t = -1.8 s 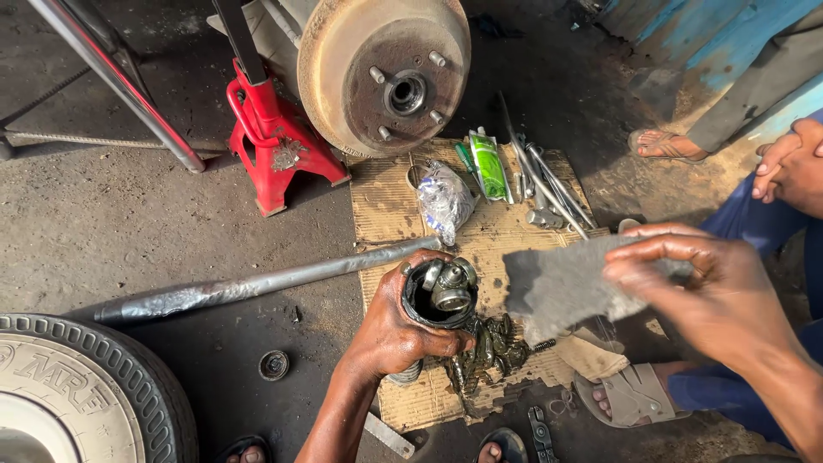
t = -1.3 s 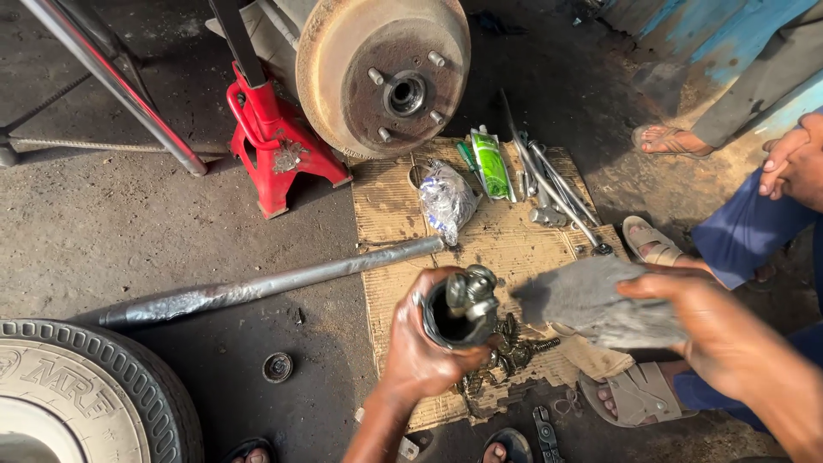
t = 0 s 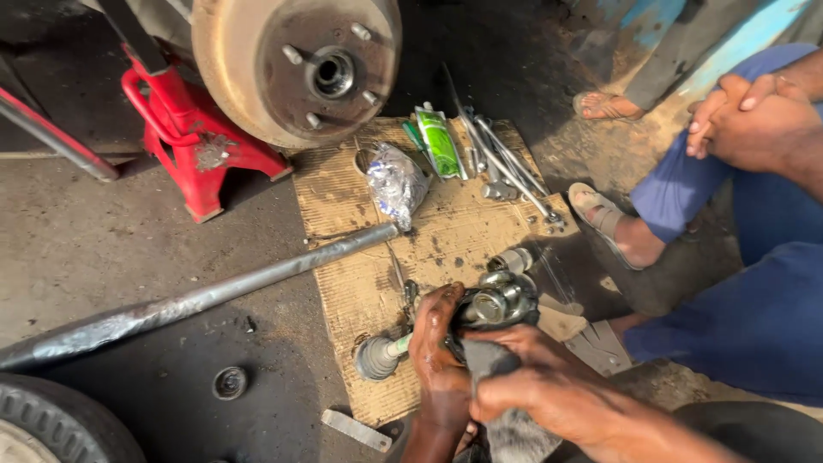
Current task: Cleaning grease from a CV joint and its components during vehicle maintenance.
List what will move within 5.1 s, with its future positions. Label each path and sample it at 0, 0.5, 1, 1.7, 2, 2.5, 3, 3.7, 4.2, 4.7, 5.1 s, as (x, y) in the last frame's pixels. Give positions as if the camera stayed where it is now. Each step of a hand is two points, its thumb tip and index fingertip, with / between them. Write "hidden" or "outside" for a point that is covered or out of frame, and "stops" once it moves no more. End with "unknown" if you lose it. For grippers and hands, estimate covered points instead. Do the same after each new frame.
CV axle shaft with rubber boots and greasy joints: (444, 327) (452, 320) (446, 315) (468, 329) (420, 314) (394, 329) (418, 337) (421, 326) (416, 316) (414, 306) (431, 299)
grey cloth rag: (504, 399) (542, 386) (587, 372) (598, 315) (584, 271) (510, 269) (462, 330) (506, 368) (558, 331) (565, 306) (590, 269)
left hand: (457, 325)/(460, 285) (512, 324)/(452, 274) (496, 323)/(445, 271) (491, 390)/(485, 311) (445, 373)/(440, 293) (376, 394)/(413, 296) (410, 409)/(440, 321) (430, 377)/(447, 310) (430, 369)/(436, 287) (441, 358)/(434, 271) (481, 339)/(444, 256)
right hand: (485, 405)/(472, 347) (563, 429)/(521, 358) (635, 381)/(599, 330) (640, 303)/(628, 281) (621, 301)/(610, 281) (517, 310)/(499, 231) (545, 336)/(529, 335) (515, 368)/(499, 338) (571, 344)/(556, 302) (575, 306)/(555, 271) (623, 274)/(601, 276)

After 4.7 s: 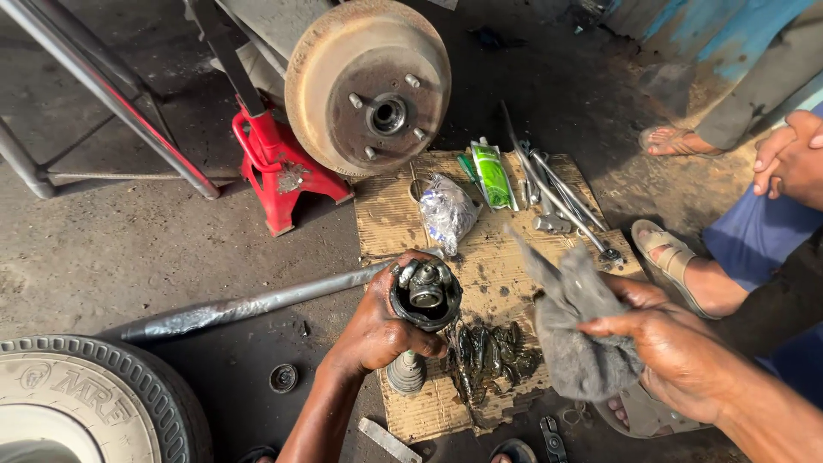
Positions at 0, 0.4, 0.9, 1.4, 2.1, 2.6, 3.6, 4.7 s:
CV axle shaft with rubber boots and greasy joints: (420, 306) (436, 301) (456, 321) (462, 340) (446, 343) (451, 332) (398, 305) (333, 289)
grey cloth rag: (579, 324) (604, 287) (469, 265) (530, 204) (472, 228) (568, 183) (671, 243) (391, 369)
left hand: (442, 356)/(442, 277) (479, 342)/(451, 263) (500, 347)/(491, 289) (536, 361)/(516, 291) (509, 325)/(509, 297) (523, 340)/(495, 267) (349, 276)/(353, 289) (258, 284)/(279, 326)
right hand: (584, 323)/(574, 289) (636, 294)/(618, 296) (492, 328)/(490, 223) (529, 251)/(532, 206) (493, 255)/(533, 212) (617, 180)/(579, 196) (717, 242)/(691, 237) (421, 394)/(407, 368)

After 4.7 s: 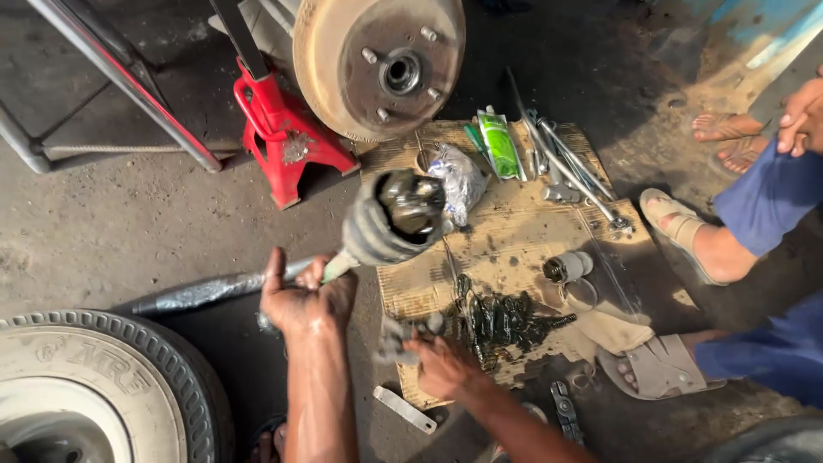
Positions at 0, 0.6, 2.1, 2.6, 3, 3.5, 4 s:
CV axle shaft with rubber boots and greasy joints: (350, 258) (435, 266) (457, 279) (446, 270) (441, 257) (437, 253) (441, 260)
grey cloth rag: (405, 338) (541, 281) (508, 238) (516, 254) (504, 279) (499, 300) (400, 401)
left hand: (275, 254)/(298, 295) (375, 274)/(411, 271) (518, 313)/(483, 219) (489, 290)/(468, 229) (474, 282)/(462, 220) (474, 272)/(460, 219) (476, 281)/(466, 218)
right hand: (436, 361)/(421, 337) (557, 305)/(515, 295) (460, 315)/(480, 265) (480, 307)/(480, 252) (508, 287)/(513, 248) (505, 304)/(497, 307) (445, 439)/(438, 403)

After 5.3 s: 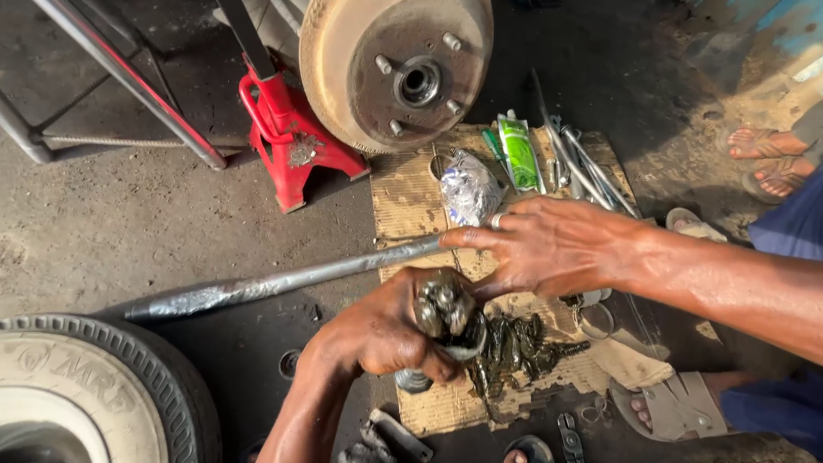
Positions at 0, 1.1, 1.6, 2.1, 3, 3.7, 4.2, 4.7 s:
CV axle shaft with rubber boots and greasy joints: (442, 324) (468, 304) (489, 297) (499, 284) (436, 280) (433, 277) (427, 278) (427, 280)
left hand: (449, 381)/(468, 311) (483, 349)/(497, 299) (516, 335)/(509, 287) (521, 309)/(499, 262) (470, 291)/(452, 251) (472, 284)/(447, 237) (468, 285)/(442, 237) (467, 287)/(442, 239)
right hand: (517, 253)/(447, 302) (522, 320)/(497, 312) (503, 365)/(487, 304) (501, 368)/(494, 321) (567, 333)/(558, 273) (571, 352)/(538, 303) (551, 365)/(528, 303) (549, 382)/(532, 323)

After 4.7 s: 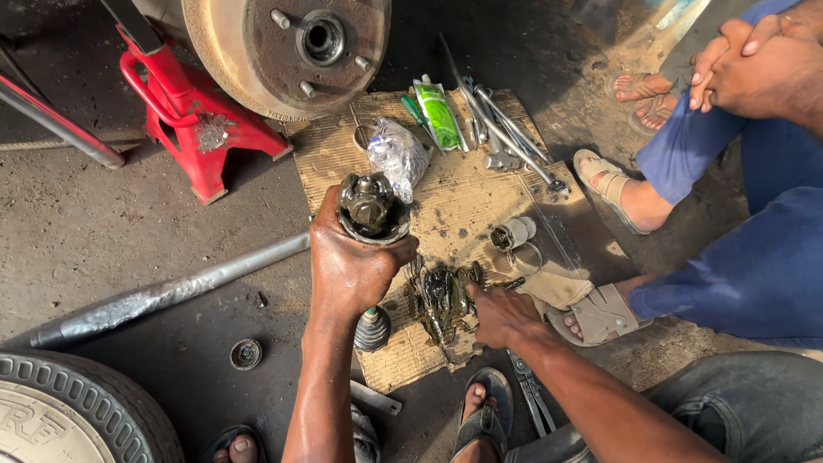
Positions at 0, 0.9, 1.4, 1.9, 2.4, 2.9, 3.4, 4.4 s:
CV axle shaft with rubber boots and greasy joints: (373, 242) (366, 240) (368, 235) (367, 243) (363, 243) (371, 258) (398, 254) (419, 245)
left hand: (412, 241)/(381, 200) (409, 237)/(375, 201) (409, 235)/(373, 201) (406, 242)/(373, 210) (404, 242)/(374, 209) (411, 265)/(383, 222) (431, 271)/(406, 221) (454, 287)/(441, 222)
right hand: (499, 326)/(476, 278) (479, 341)/(443, 286) (447, 345)/(445, 340) (447, 355)/(432, 321) (454, 381)/(446, 348) (488, 273)/(455, 245) (474, 241)/(438, 236) (469, 247)/(423, 224)

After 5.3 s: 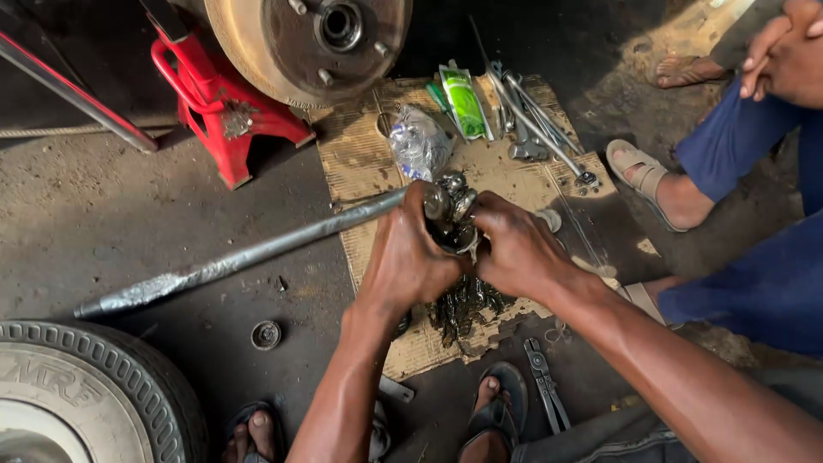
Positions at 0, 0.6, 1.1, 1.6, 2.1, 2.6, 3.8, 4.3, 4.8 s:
CV axle shaft with rubber boots and greasy joints: (449, 231) (448, 228) (445, 230) (435, 228) (412, 223) (379, 225) (376, 227) (370, 218) (382, 230)
left hand: (461, 254)/(439, 209) (469, 241)/(438, 204) (476, 247)/(437, 194) (466, 242)/(421, 192) (440, 231)/(397, 187) (416, 222)/(368, 187) (419, 219)/(366, 187) (410, 216)/(362, 180) (418, 230)/(377, 192)
right hand: (480, 251)/(462, 227) (484, 274)/(460, 241) (467, 306)/(448, 272) (448, 299)/(435, 271) (513, 285)/(489, 230) (526, 283)/(501, 240) (458, 305)/(455, 306) (449, 334)/(425, 306) (474, 317)/(457, 291)

